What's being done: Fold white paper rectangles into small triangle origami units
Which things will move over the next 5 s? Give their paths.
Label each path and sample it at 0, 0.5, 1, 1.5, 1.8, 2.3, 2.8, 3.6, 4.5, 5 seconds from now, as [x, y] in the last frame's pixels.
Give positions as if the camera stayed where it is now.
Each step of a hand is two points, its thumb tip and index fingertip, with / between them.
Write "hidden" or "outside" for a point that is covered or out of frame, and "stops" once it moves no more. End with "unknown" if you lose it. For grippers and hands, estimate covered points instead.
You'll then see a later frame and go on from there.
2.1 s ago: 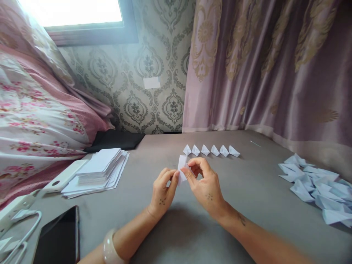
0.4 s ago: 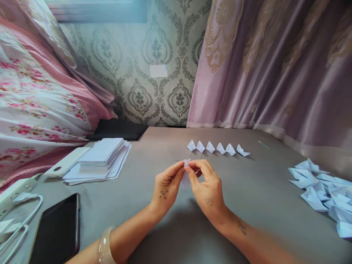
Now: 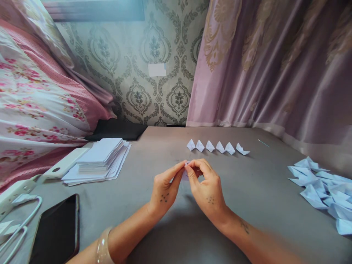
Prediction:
white folded origami paper: [186, 171] [186, 172] [188, 173] [187, 176] [186, 178] [184, 181] [184, 179] [180, 185] [188, 191] [186, 192]
left hand: [184, 173]/[187, 163] [185, 173]/[188, 163] [186, 171]/[187, 163] [187, 169]/[186, 163] [185, 165]/[187, 165] [183, 165]/[185, 164] [182, 165]/[182, 168] [181, 164]/[182, 166] [186, 174]/[184, 176] [187, 175]/[184, 178]
right hand: [189, 167]/[188, 169] [190, 166]/[187, 169] [189, 164]/[185, 164] [189, 166]/[185, 169] [188, 167]/[187, 172] [182, 168]/[184, 164] [182, 168]/[182, 165] [190, 176]/[178, 167] [183, 175]/[184, 179] [183, 179]/[183, 181]

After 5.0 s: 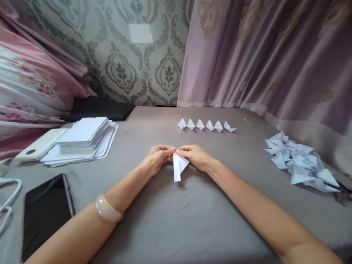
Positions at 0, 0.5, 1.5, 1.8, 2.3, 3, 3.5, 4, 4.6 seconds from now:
white folded origami paper: [179, 165] [189, 155] [177, 150] stops
left hand: [179, 151]/[177, 154] [184, 155]/[188, 150] [174, 142]/[175, 141] [172, 141]/[174, 141] [178, 145]/[178, 140] [182, 147]/[182, 140] [183, 148]/[184, 142] [180, 146]/[181, 143] [179, 146]/[182, 142]

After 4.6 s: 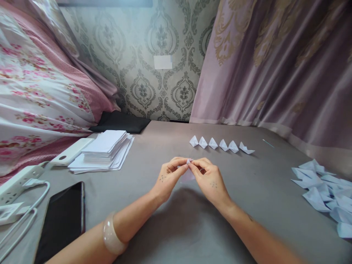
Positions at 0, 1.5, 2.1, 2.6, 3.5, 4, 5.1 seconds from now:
white folded origami paper: [189, 172] [185, 178] [183, 180] [185, 184] [189, 192] [199, 178] [186, 172]
left hand: [190, 166]/[194, 162] [185, 162]/[185, 164] [186, 161]/[187, 164] [188, 167]/[186, 169] [193, 172]/[189, 176] [194, 171]/[195, 172] [194, 177]/[193, 171]
right hand: [191, 164]/[187, 165] [186, 168]/[182, 160] [192, 171]/[181, 164] [185, 168]/[184, 171] [188, 174]/[189, 178] [201, 166]/[199, 167] [196, 167]/[195, 161]

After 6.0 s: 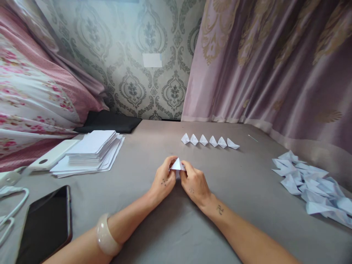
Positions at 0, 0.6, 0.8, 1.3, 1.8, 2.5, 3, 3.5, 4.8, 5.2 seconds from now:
left hand: [173, 171]/[179, 160] [177, 171]/[182, 160] [178, 174]/[183, 161] [177, 161]/[180, 159] [178, 163]/[179, 165] [174, 166]/[175, 168] [174, 167]/[178, 169] [167, 169]/[173, 167] [177, 168]/[179, 171] [173, 175]/[180, 176]
right hand: [185, 169]/[179, 164] [184, 169]/[178, 158] [184, 169]/[177, 159] [189, 170]/[180, 159] [183, 163]/[179, 165] [184, 164]/[182, 168] [183, 167]/[177, 166] [184, 168]/[176, 166] [190, 175]/[181, 176] [192, 179]/[179, 172]

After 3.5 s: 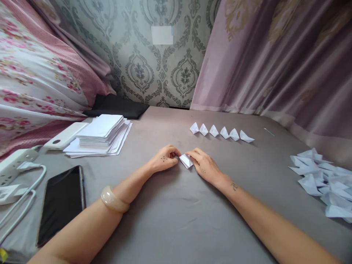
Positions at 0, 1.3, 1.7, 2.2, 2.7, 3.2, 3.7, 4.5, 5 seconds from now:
left hand: [175, 158]/[181, 156] [186, 158]/[187, 160] [181, 164]/[188, 166] [176, 165]/[186, 164] [175, 163]/[185, 164] [175, 163]/[184, 163] [184, 160]/[185, 161] [182, 161]/[181, 164] [183, 159]/[182, 163]
right hand: [193, 158]/[185, 155] [199, 165]/[189, 165] [201, 170]/[188, 162] [203, 171]/[187, 165] [201, 168]/[187, 166] [199, 168]/[187, 166] [190, 166]/[186, 160] [197, 164]/[193, 166] [196, 162]/[194, 166]

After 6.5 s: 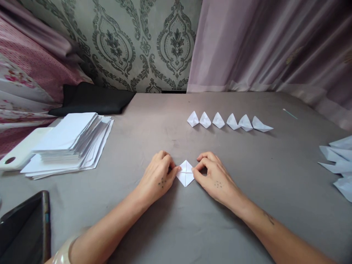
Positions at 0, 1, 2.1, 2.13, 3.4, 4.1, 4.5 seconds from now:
white folded origami paper: [185, 173] [183, 176] [182, 173] [182, 173] [186, 172] [189, 166] [187, 170]
left hand: [178, 167]/[175, 168] [179, 167]/[185, 166] [173, 170]/[177, 170] [174, 171]/[179, 172] [171, 161]/[175, 156] [179, 168]/[182, 167] [182, 174]/[182, 174]
right hand: [195, 169]/[198, 174] [194, 184]/[182, 175] [187, 186]/[184, 181] [187, 186]/[184, 181] [190, 170]/[193, 169] [194, 168]/[191, 162] [197, 171]/[192, 173]

